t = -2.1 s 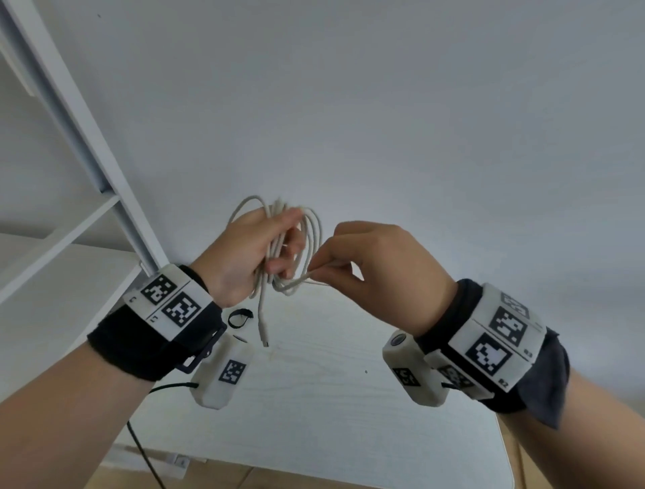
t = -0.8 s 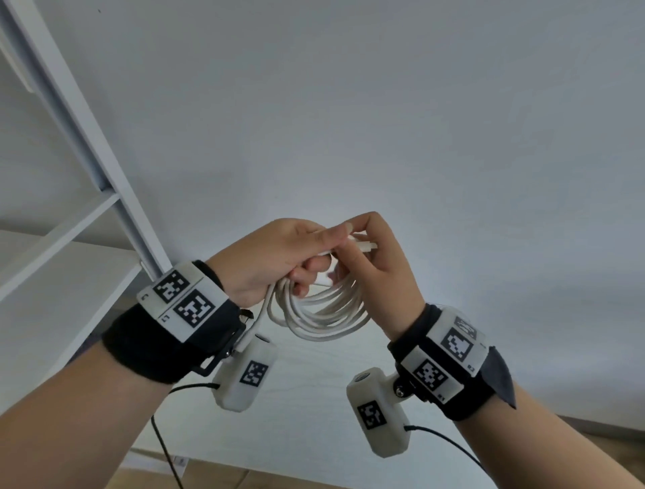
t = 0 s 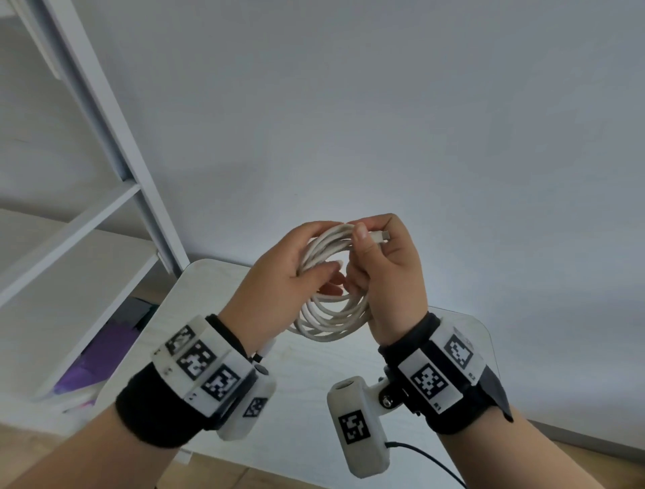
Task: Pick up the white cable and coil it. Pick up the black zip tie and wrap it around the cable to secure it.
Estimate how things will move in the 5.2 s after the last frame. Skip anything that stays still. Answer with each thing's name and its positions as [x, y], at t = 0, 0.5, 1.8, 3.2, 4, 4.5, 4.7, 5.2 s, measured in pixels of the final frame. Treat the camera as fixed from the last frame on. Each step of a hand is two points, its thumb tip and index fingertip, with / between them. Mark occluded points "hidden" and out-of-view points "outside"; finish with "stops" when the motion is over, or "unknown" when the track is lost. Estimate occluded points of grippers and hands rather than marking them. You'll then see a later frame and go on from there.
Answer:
white cable: [332, 285] [303, 302] [172, 378] [277, 351] [362, 371] [345, 364] [340, 344] [344, 342]
black cable tie strap: hidden hidden [244, 316] [313, 276] [385, 293] [354, 318] [341, 300] [363, 285]
left hand: [336, 262]/[346, 225] [296, 258]/[312, 230] [159, 335]/[176, 334] [277, 296]/[297, 304] [381, 311]/[389, 298] [355, 305]/[365, 311] [342, 285]/[356, 290] [357, 285]/[363, 289]
right hand: [356, 227]/[354, 237] [321, 242]/[318, 252] [255, 322]/[252, 309] [328, 279]/[307, 260] [386, 291]/[382, 286] [387, 289]/[387, 273] [404, 313]/[409, 309] [356, 342]/[347, 329]

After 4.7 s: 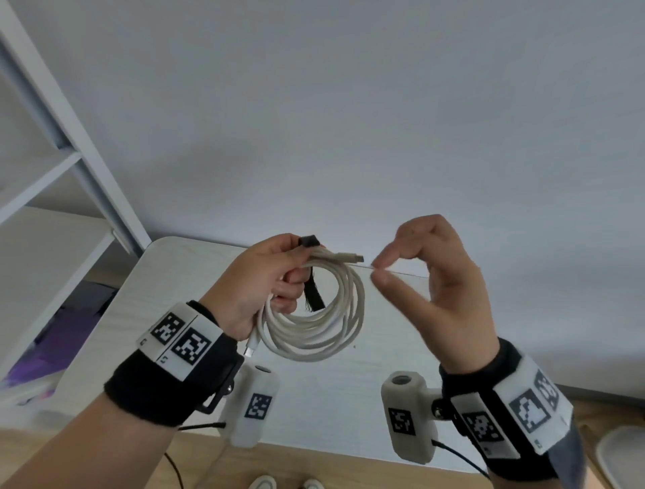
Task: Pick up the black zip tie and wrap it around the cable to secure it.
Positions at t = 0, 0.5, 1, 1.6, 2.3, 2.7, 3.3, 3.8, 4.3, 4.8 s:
white cable: [311, 309] [315, 307] [315, 323] [322, 328] [324, 335] [326, 336] [345, 338] [342, 345] [339, 342] [338, 350]
black cable tie strap: [310, 264] [333, 248] [336, 265] [334, 270] [343, 283] [344, 283] [370, 291] [366, 282] [348, 289] [344, 298]
left hand: [311, 249]/[325, 253] [326, 248]/[334, 253] [336, 265]/[338, 273] [335, 269]/[330, 283] [336, 280]/[350, 292] [337, 276]/[354, 286] [365, 295]/[375, 292] [359, 295]/[367, 293] [341, 278]/[346, 288] [339, 283]/[342, 294]
right hand: [373, 268]/[378, 265] [327, 305]/[318, 294] [319, 323]/[309, 329] [339, 298]/[323, 294] [344, 280]/[337, 276] [347, 281]/[341, 273] [361, 278]/[356, 267] [372, 251]/[362, 235] [361, 275]/[354, 274] [353, 300]/[348, 309]

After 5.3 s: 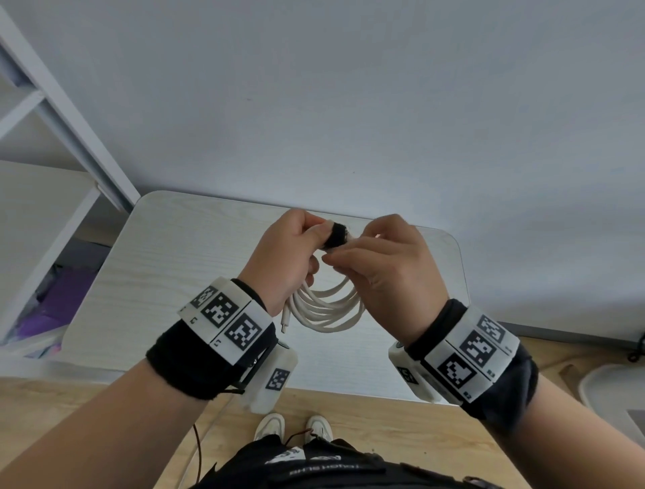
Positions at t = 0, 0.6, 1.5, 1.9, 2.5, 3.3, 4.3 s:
white cable: [326, 289] [324, 285] [316, 289] [318, 296] [317, 305] [314, 307] [313, 293]
black cable tie strap: [336, 236] [339, 236] [335, 239] [340, 247] [339, 256] [338, 267] [320, 272]
left hand: [327, 220]/[332, 231] [332, 214]/[334, 223] [333, 219]/[331, 230] [339, 226]/[334, 239] [342, 246]/[346, 245] [336, 253]/[326, 255] [305, 281]/[303, 272]
right hand: [336, 253]/[329, 255] [346, 247]/[347, 212] [333, 243]/[340, 205] [330, 249]/[321, 204] [332, 259]/[323, 220] [331, 267]/[338, 245] [318, 269]/[314, 266]

